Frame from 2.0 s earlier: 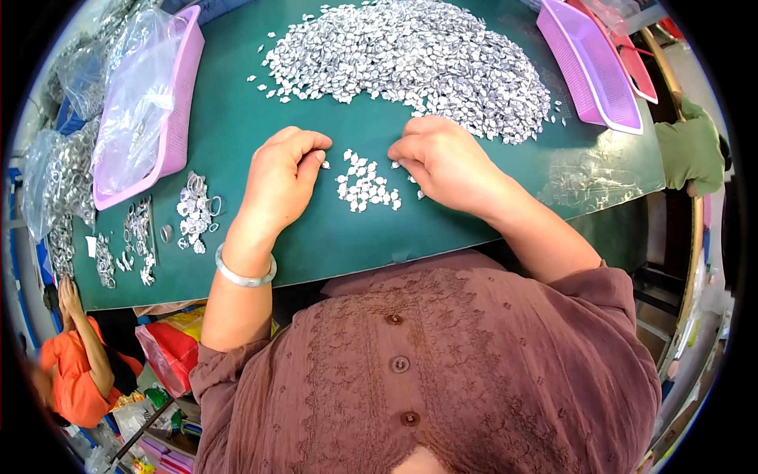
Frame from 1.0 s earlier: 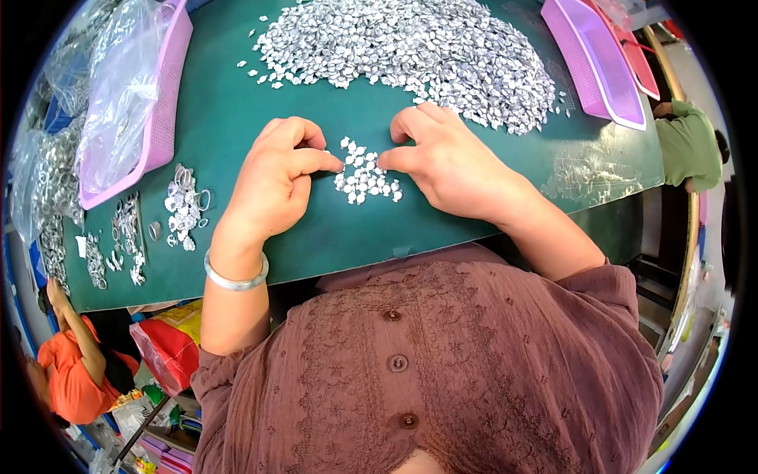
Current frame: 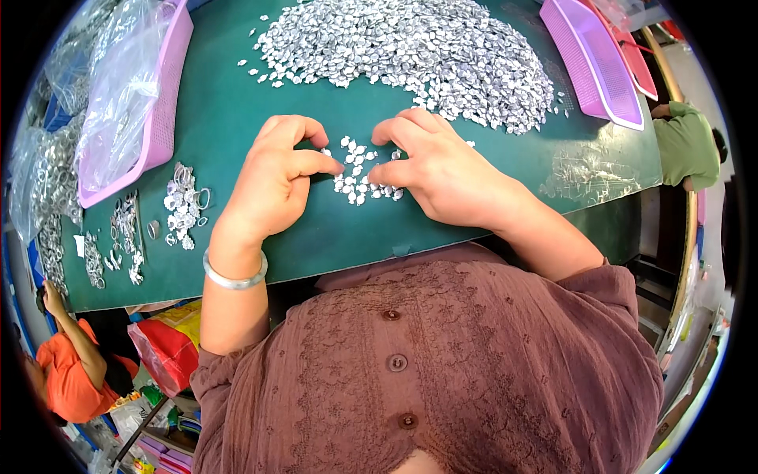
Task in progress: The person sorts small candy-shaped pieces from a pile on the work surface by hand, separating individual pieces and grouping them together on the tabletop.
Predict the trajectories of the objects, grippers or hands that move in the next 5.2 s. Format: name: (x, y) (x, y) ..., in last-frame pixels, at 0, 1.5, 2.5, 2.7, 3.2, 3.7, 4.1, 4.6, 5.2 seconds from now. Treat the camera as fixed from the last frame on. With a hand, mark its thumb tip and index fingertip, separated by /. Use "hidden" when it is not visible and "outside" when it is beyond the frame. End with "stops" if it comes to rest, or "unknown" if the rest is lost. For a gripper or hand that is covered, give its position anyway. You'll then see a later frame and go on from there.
left hand: (301, 172)/(336, 168) (302, 173)/(335, 172) (300, 169)/(336, 163) (299, 168)/(338, 154) (294, 161)/(337, 138) (306, 161)/(350, 141) (311, 158)/(355, 137) (291, 179)/(338, 157) (305, 181)/(349, 162)
right hand: (403, 179)/(379, 180) (422, 190)/(396, 193) (413, 178)/(383, 174) (417, 168)/(388, 160) (439, 157)/(413, 143) (448, 166)/(427, 150) (460, 156)/(446, 141) (467, 187)/(458, 166) (479, 171)/(474, 145)

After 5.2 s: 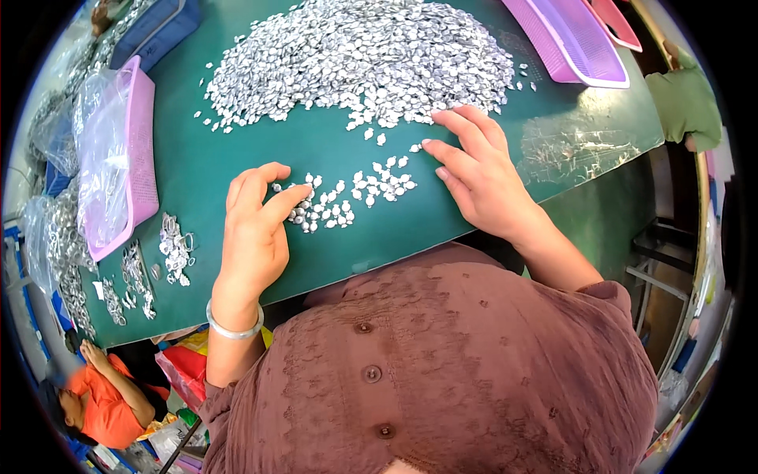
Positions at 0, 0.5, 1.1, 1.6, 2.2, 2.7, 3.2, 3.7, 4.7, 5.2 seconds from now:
small silver candy-shaped piece: (368, 134) (368, 134) (368, 134) (368, 134) (368, 134) (370, 137) (371, 152) (368, 162) stops
small silver candy-shaped piece: (381, 140) (381, 140) (381, 140) (381, 140) (383, 147) (385, 153) (386, 165) stops
small silver candy-shaped piece: hidden hidden hidden hidden hidden hidden hidden (355, 131) (352, 146) (352, 146)
left hand: (267, 214)/(303, 190) (277, 207)/(310, 181) (278, 206)/(307, 181) (279, 211)/(306, 181) (299, 183)/(328, 158) (329, 164)/(365, 145) (326, 168)/(361, 153) (310, 157)/(345, 132) (307, 156)/(336, 142) (309, 158)/(340, 142)
right hand: (441, 171)/(428, 146) (434, 181)/(418, 149) (423, 197)/(411, 158) (413, 218)/(394, 172) (394, 147)/(383, 142) (407, 160)/(400, 157) (419, 162)/(395, 153) (412, 148)/(387, 138) (371, 133)/(367, 132) (391, 128)/(380, 125)

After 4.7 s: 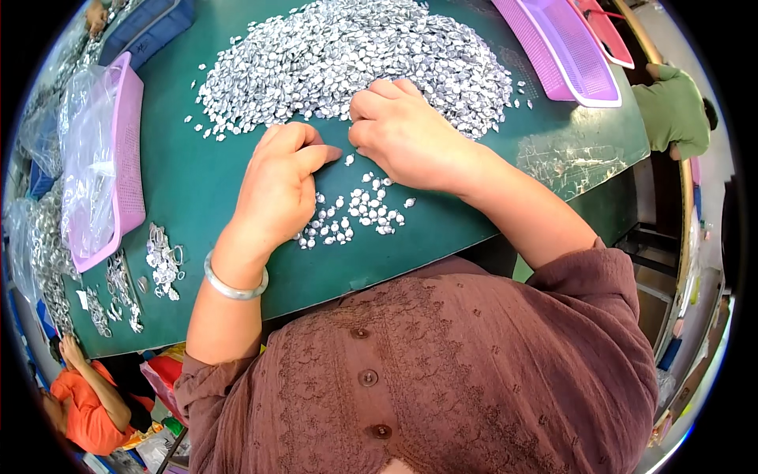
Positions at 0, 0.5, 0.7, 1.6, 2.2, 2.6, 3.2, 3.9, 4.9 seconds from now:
small silver candy-shaped piece: (349, 159) (349, 159) (351, 158) (348, 177) hidden hidden hidden hidden hidden
left hand: (303, 168)/(333, 155) (304, 170)/(337, 155) (305, 171)/(339, 160) (303, 165)/(342, 143) (320, 170)/(361, 154) (331, 177)/(372, 164) (323, 177)/(355, 167) (354, 166)/(358, 163) (342, 160)/(353, 168)
right hand: (369, 146)/(364, 145) (389, 142)/(378, 139) (394, 150)/(372, 145) (406, 132)/(379, 126) (425, 150)/(403, 143) (421, 155)/(403, 146) (408, 158)/(399, 151) (377, 165)/(379, 155) (361, 165)/(366, 157)

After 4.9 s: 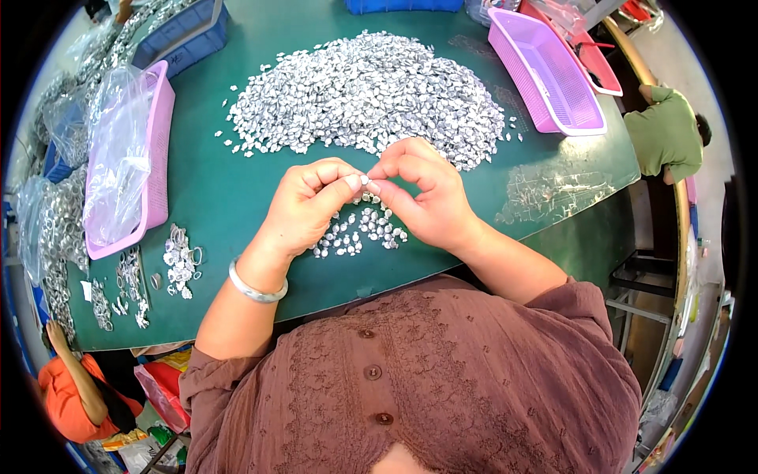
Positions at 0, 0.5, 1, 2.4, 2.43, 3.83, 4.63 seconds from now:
small silver candy-shaped piece: (364, 179) (358, 186) (352, 191) hidden hidden hidden hidden

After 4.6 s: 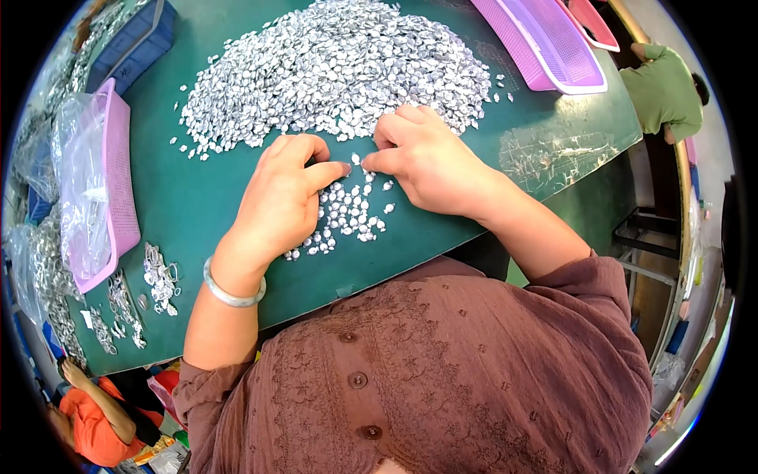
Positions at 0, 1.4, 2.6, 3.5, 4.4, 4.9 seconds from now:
left hand: (307, 180)/(340, 166) (297, 177)/(332, 161) (292, 178)/(323, 165) (296, 176)/(332, 154) (282, 172)/(310, 159) (291, 173)/(325, 154)
right hand: (395, 165)/(371, 164) (362, 148)/(353, 145) (359, 145)/(353, 147) (363, 146)/(353, 147) (359, 145)/(347, 143) (376, 143)/(354, 142)

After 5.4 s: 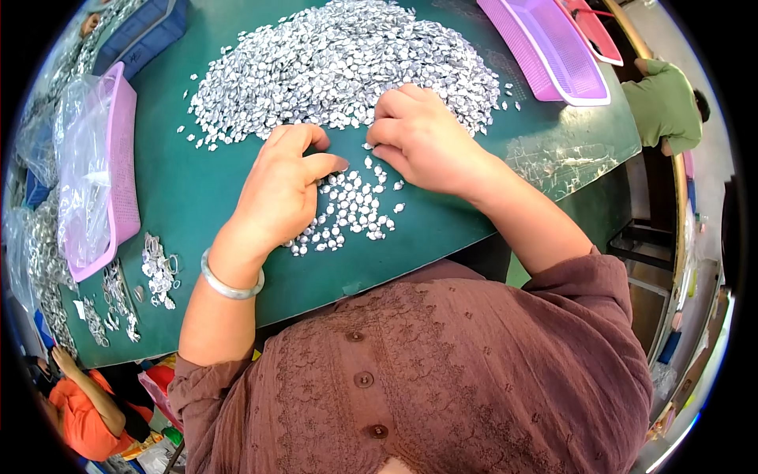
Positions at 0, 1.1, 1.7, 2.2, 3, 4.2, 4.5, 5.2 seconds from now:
small silver candy-shaped piece: hidden hidden hidden hidden (366, 144) (366, 159) (370, 171) hidden
left hand: (302, 174)/(339, 163) (304, 171)/(338, 157) (331, 189)/(366, 171) (335, 198)/(369, 194) (316, 171)/(355, 147) (308, 170)/(346, 152) (319, 177)/(359, 162) (321, 172)/(357, 162)
right hand: (380, 146)/(377, 144) (400, 168)/(372, 161) (414, 161)/(389, 146) (387, 146)/(377, 138) (411, 160)/(399, 153) (410, 169)/(394, 161) (412, 175)/(390, 166) (410, 152)/(392, 140)

